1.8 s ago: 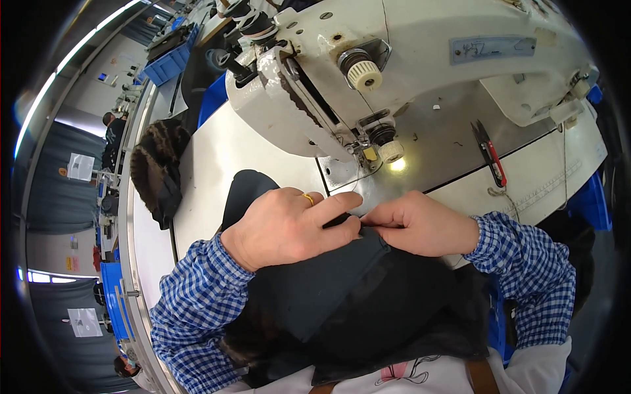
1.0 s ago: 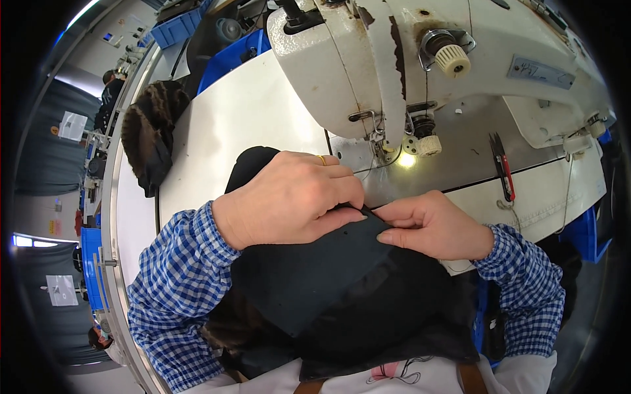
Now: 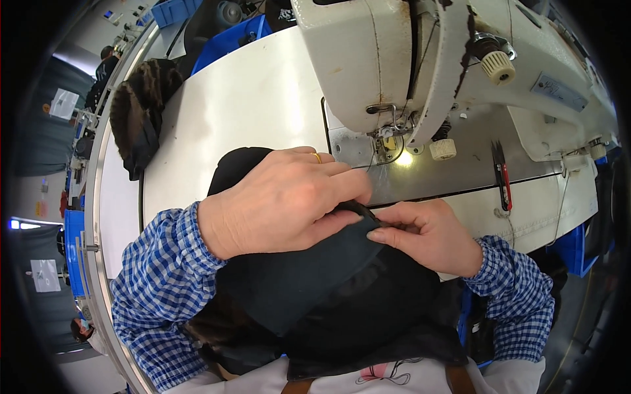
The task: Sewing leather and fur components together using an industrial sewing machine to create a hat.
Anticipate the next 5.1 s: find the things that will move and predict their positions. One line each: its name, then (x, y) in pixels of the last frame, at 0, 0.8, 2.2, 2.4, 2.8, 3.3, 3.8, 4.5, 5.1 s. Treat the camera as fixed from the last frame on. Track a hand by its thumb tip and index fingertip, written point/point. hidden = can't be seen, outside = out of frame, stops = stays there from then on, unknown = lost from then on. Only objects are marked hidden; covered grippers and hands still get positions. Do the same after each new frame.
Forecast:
dark fur-lined hat piece with blue-grey and black panels: (291, 276) (290, 273) (276, 235) (276, 220) (274, 217) (290, 205) (304, 192) (308, 180) (285, 172)
left hand: (342, 218)/(345, 203) (348, 229)/(354, 214) (311, 173)/(323, 164) (320, 173)/(325, 163) (328, 161)/(330, 152) (346, 150)/(347, 141) (356, 141)/(365, 125) (354, 130)/(366, 98) (335, 243)/(358, 177)
right hand: (375, 241)/(370, 224) (385, 225)/(373, 225) (348, 222)/(353, 216) (350, 213)/(357, 208) (358, 204)/(358, 197) (369, 187)/(374, 194) (375, 177)/(386, 197) (385, 162)/(391, 175) (410, 219)/(396, 207)

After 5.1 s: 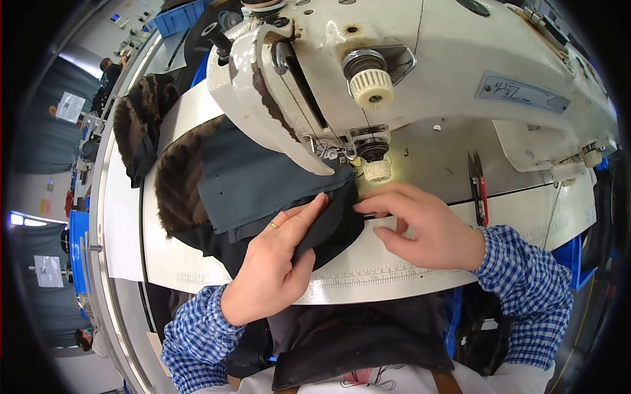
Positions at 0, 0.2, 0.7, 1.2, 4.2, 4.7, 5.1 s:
dark fur-lined hat piece with blue-grey and black panels: (256, 187) (254, 183) (238, 195) (228, 199) (222, 204) (247, 181) (232, 240)
left hand: (303, 253)/(323, 192) (310, 243)/(330, 201) (321, 224)/(330, 193) (306, 224)/(338, 182) (301, 214)/(327, 177) (319, 210)/(340, 174) (327, 202)/(333, 170)
right hand: (374, 233)/(363, 221) (370, 244)/(354, 226) (367, 252)/(354, 237) (360, 242)/(358, 227) (530, 184)/(541, 153) (365, 227)/(355, 211) (365, 229)/(363, 216)

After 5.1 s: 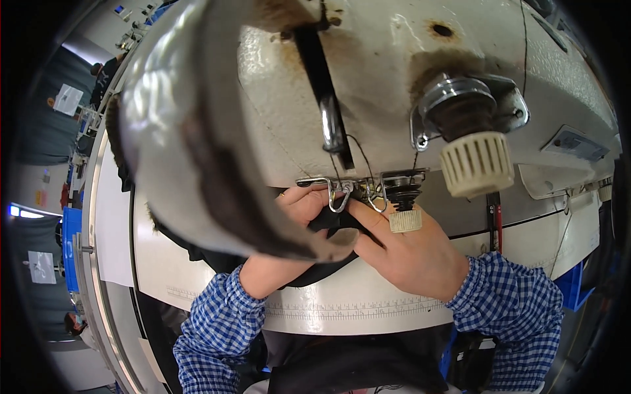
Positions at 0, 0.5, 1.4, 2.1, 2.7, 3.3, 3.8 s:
dark fur-lined hat piece with blue-grey and black panels: (227, 261) (231, 205) (244, 189) (249, 185) (232, 192) (220, 201) (229, 196)
left hand: (331, 222)/(340, 189) (330, 229)/(338, 194) (329, 235)/(350, 205) (340, 230)/(343, 210) (330, 200)/(325, 191) (332, 208)/(342, 187) (328, 204)/(325, 193)
right hand: (371, 253)/(370, 240) (371, 249)/(374, 236) (379, 259)/(371, 240) (375, 260)/(367, 242) (367, 261)/(366, 245) (360, 247)/(361, 231) (369, 259)/(361, 235)

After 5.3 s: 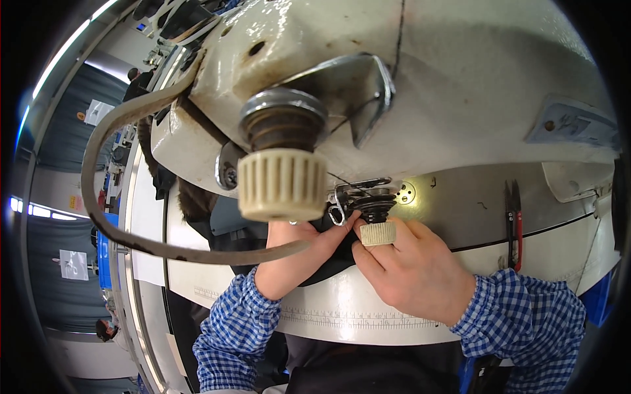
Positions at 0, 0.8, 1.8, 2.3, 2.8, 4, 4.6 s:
dark fur-lined hat piece with blue-grey and black panels: (232, 219) (242, 204) (268, 192) (274, 190) (262, 185) (265, 191) (262, 199)
left hand: (351, 218)/(340, 202) (346, 214)/(342, 197) (351, 244)/(356, 212) (362, 236)/(367, 201) (342, 220)/(352, 199) (322, 252)/(348, 234) (327, 255)/(354, 218)
right hand: (376, 268)/(377, 249) (377, 256)/(378, 243) (392, 266)/(385, 249) (402, 253)/(392, 236) (375, 267)/(364, 252) (384, 303)/(381, 295) (376, 304)/(364, 294)

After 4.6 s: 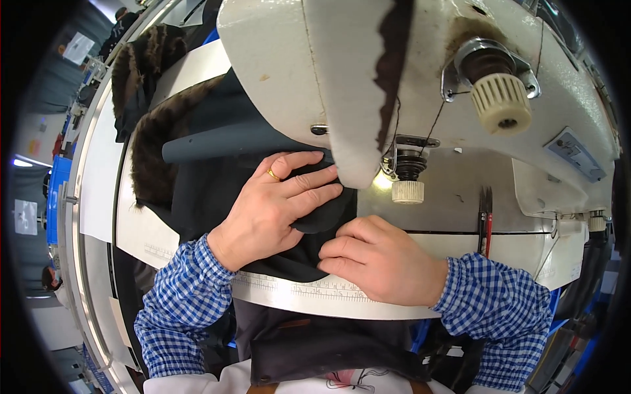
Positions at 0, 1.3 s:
dark fur-lined hat piece with blue-grey and black panels: (242, 148) (253, 163)
left hand: (297, 219)/(336, 185) (316, 249)/(340, 229)
right hand: (346, 276)/(335, 264) (342, 307)/(333, 292)

